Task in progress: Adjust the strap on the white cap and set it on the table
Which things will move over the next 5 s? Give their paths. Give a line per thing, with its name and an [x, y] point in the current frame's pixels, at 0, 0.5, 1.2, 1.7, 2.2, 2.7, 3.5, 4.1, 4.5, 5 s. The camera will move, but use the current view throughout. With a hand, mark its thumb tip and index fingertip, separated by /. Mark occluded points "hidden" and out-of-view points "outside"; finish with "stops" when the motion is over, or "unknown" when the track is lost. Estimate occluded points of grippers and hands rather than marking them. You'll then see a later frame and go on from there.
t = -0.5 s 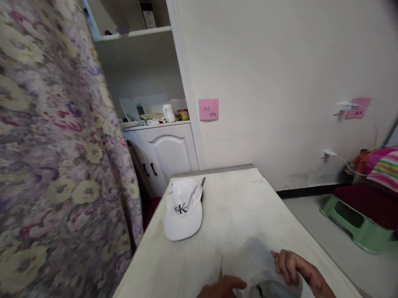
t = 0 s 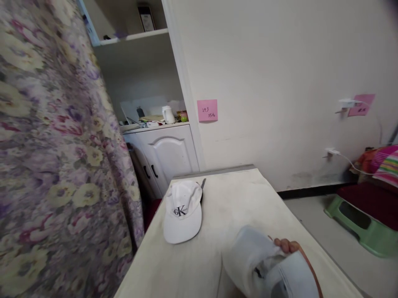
white cap with small dark emblem and buckle strap: [269, 268] [245, 230] [238, 208] [225, 197] [226, 192] [223, 193] [218, 191] [218, 192] stops
right hand: [294, 247]/[293, 257] [260, 211]/[255, 211] [240, 201]/[242, 203] [233, 198]/[230, 192] [231, 177]/[227, 176] [225, 180]/[226, 186] [217, 180]/[222, 187] [217, 186]/[220, 189] [217, 186]/[220, 188] [220, 191]/[221, 192]

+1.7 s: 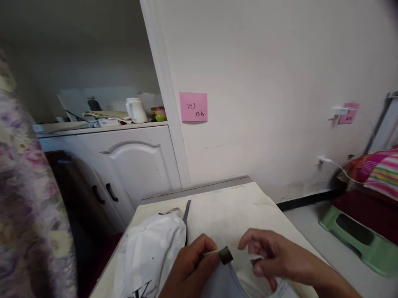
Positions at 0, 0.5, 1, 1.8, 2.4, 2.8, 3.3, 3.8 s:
white cap with small dark emblem and buckle strap: [244, 280] [245, 266] [237, 267] [227, 264] [225, 265] [226, 264] [228, 267] [232, 270]
left hand: [221, 249]/[214, 267] [223, 256]/[220, 264] [224, 263]/[222, 270] [223, 257]/[215, 267] [223, 256]/[212, 268] [223, 251]/[210, 266] [226, 254]/[213, 266] [230, 259]/[217, 271]
right hand: [255, 270]/[243, 249] [250, 226]/[238, 218] [237, 232]/[240, 244] [225, 240]/[236, 254] [223, 251]/[230, 258] [224, 250]/[230, 255] [228, 257]/[231, 260] [234, 263]/[234, 266]

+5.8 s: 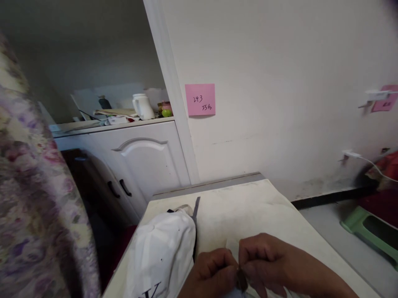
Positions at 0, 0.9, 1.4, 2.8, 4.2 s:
left hand: [239, 270]/[231, 284] [239, 270]/[227, 282] [236, 263]/[235, 288] [248, 285]/[242, 295] [241, 269]/[237, 283]
right hand: [246, 275]/[247, 279] [244, 276]/[249, 286] [247, 277]/[257, 290] [249, 281]/[259, 288] [245, 285]/[254, 284]

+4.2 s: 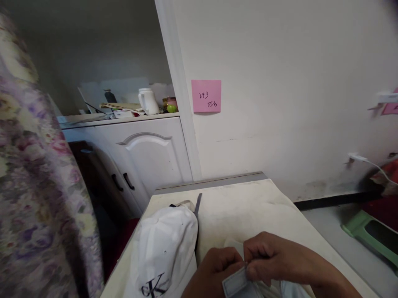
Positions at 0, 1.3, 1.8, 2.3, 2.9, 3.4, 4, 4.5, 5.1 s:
white cap with small dark emblem and buckle strap: [254, 287] outside outside hidden hidden hidden hidden hidden outside
left hand: [243, 264]/[239, 277] [254, 293]/[252, 288] outside unknown

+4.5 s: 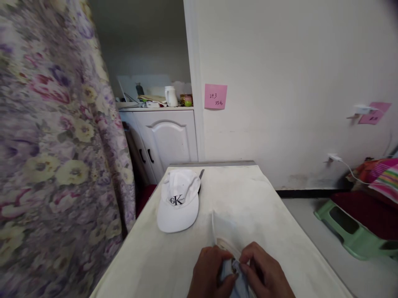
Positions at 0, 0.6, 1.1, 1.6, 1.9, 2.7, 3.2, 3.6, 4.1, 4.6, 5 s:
left hand: [228, 281]/[231, 265] [227, 278]/[233, 264] [229, 278]/[235, 266] [240, 277]/[239, 266] [232, 281]/[236, 261] [239, 276]/[237, 260] [236, 270]/[237, 256] [236, 272]/[240, 257] [236, 276]/[242, 264] [229, 280]/[241, 268] [235, 278]/[243, 266]
right hand: [240, 264]/[244, 271] [240, 263]/[243, 267] [239, 265]/[243, 268] [239, 269]/[244, 269] [240, 264]/[246, 266] [238, 266]/[243, 265] [239, 262]/[243, 266] [242, 264]/[246, 269] [245, 264]/[247, 269] [245, 267]/[247, 272] [244, 266]/[246, 263]

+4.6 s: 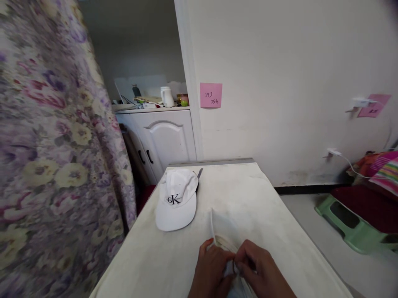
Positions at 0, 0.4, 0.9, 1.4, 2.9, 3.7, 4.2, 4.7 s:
white cap with small dark emblem and buckle strap: [233, 263] [233, 264] [232, 265] [232, 265] [233, 268] [232, 263] [230, 266] [229, 278]
left hand: [224, 276]/[235, 264] [229, 273]/[237, 262] [227, 275]/[235, 262] [226, 275]/[235, 263] [238, 280]/[237, 267] [233, 278]/[234, 265] [238, 283]/[235, 274] [216, 288]/[217, 263]
right hand: [238, 263]/[240, 268] [238, 262]/[240, 259] [236, 266]/[237, 257] [233, 266]/[236, 257] [234, 269]/[241, 272] [236, 270]/[243, 279] [234, 271]/[243, 280] [263, 293]/outside

